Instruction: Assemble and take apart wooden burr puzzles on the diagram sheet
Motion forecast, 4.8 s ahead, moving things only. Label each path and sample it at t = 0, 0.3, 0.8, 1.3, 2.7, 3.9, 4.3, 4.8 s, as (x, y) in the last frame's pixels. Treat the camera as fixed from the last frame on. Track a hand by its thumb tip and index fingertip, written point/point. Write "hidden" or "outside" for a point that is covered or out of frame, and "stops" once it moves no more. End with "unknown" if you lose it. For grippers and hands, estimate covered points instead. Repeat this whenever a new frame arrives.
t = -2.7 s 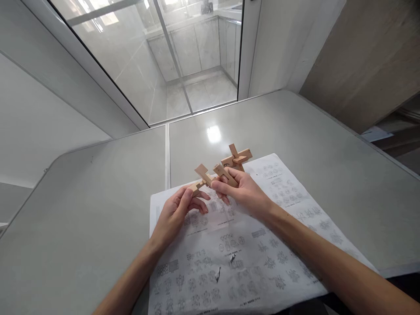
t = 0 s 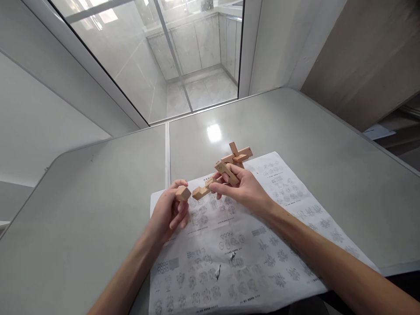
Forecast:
light wooden block burr puzzle: (205, 187) (206, 188) (205, 188) (205, 203) (206, 210) (203, 204) stops
left hand: (187, 190)/(188, 190) (197, 189)/(195, 208) (195, 186)/(197, 201) (203, 197)/(202, 205) (204, 199)/(201, 214) (201, 193)/(200, 205) (202, 193)/(202, 201) (204, 196)/(201, 202)
right hand: (208, 188)/(216, 182) (211, 184)/(219, 180) (214, 179)/(213, 185) (218, 168)/(224, 184) (207, 200)/(214, 203) (206, 200)/(221, 197) (209, 198)/(223, 195) (205, 203)/(222, 199)

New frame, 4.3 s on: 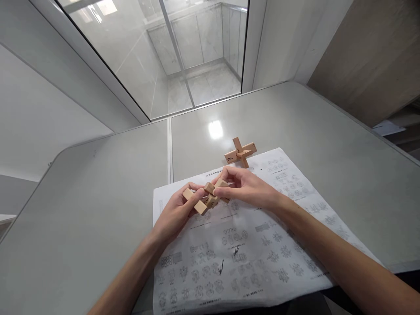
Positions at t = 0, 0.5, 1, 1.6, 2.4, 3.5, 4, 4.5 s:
light wooden block burr puzzle: (206, 199) (206, 200) (208, 201) (209, 200) (203, 188) (192, 179) (198, 183) (210, 190)
left hand: (205, 188)/(205, 196) (207, 191)/(203, 197) (213, 194)/(206, 200) (209, 192)/(208, 198) (196, 187)/(199, 190) (177, 175)/(183, 180) (186, 178)/(191, 181) (199, 184)/(202, 184)
right hand: (213, 193)/(226, 190) (208, 198)/(225, 194) (211, 195)/(226, 192) (211, 182)/(221, 187) (205, 211)/(209, 213) (213, 179)/(214, 184) (216, 171)/(215, 171) (212, 178)/(206, 184)

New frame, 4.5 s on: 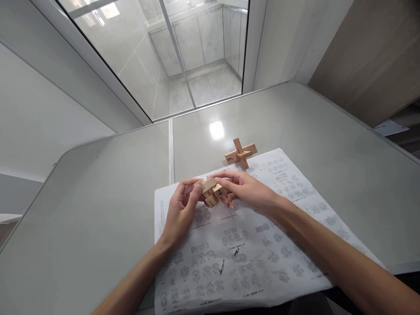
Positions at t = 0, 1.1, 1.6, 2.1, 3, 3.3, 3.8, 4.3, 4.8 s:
light wooden block burr puzzle: (210, 190) (208, 186) (208, 192) (210, 195) (207, 193) (208, 194) (209, 190) (229, 174) (240, 171)
left hand: (200, 185)/(203, 185) (205, 194)/(205, 176) (220, 204)/(205, 175) (220, 208)/(209, 182) (216, 205)/(206, 178) (216, 203)/(209, 180) (214, 202)/(207, 175) (211, 198)/(211, 179) (211, 199)/(215, 190)
right hand: (212, 179)/(206, 184) (210, 194)/(202, 185) (210, 191)/(205, 196) (212, 196)/(208, 198) (213, 183)/(207, 187) (212, 183)/(214, 193) (212, 180)/(216, 188) (227, 167)/(236, 175) (241, 165)/(243, 172)

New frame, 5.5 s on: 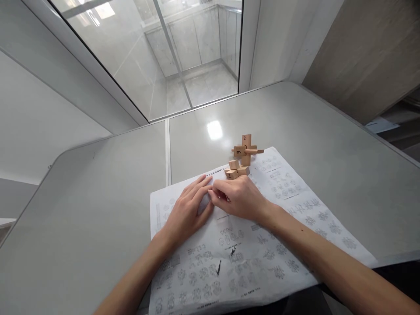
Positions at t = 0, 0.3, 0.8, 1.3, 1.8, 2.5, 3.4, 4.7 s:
right hand: (213, 189)/(222, 200) (213, 189)/(222, 200) (212, 190)/(223, 200) (209, 213)/(218, 217) (210, 211)/(217, 216) stops

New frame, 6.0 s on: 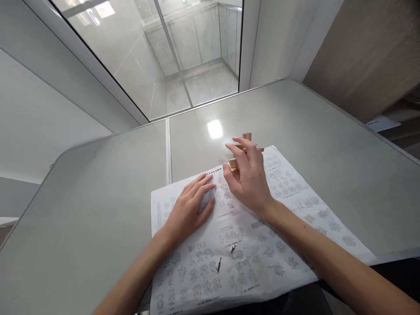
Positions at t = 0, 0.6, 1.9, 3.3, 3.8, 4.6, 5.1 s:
brown flat-plank cross puzzle: (247, 145) (245, 150) (249, 139) (225, 223) (221, 224) (215, 217) (214, 214)
left hand: (212, 200)/(219, 187) (212, 200)/(218, 187) (212, 203)/(216, 191) (202, 219)/(209, 188) (226, 262)/(227, 198) (220, 255)/(220, 192) (216, 251)/(221, 195)
right hand: (228, 164)/(223, 147) (243, 155)/(239, 136) (260, 137)/(257, 135) (241, 220)/(237, 216) (238, 222)/(236, 217) (230, 223)/(226, 220) (224, 226)/(222, 230)

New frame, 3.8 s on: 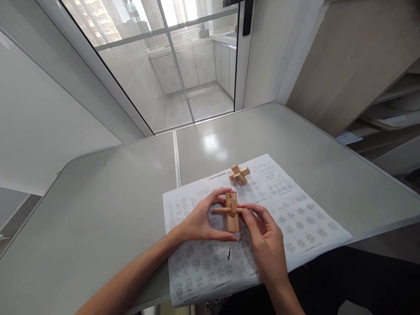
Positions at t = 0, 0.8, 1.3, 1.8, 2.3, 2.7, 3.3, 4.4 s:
brown flat-plank cross puzzle: (232, 212) (227, 206) (225, 205) (225, 208) (226, 211) (226, 213) (224, 209) (234, 214)
left hand: (237, 244)/(235, 192) (232, 236)/(229, 188) (229, 233)/(229, 191) (228, 236)/(229, 189) (227, 247)/(229, 192) (225, 258)/(230, 194) (233, 235)/(223, 187) (232, 249)/(224, 183)
right hand: (245, 210)/(242, 209) (238, 211)/(234, 212) (234, 214)/(231, 220) (232, 219)/(231, 232) (231, 220)/(230, 232) (232, 221)/(230, 228) (245, 215)/(240, 210) (249, 212)/(251, 229)

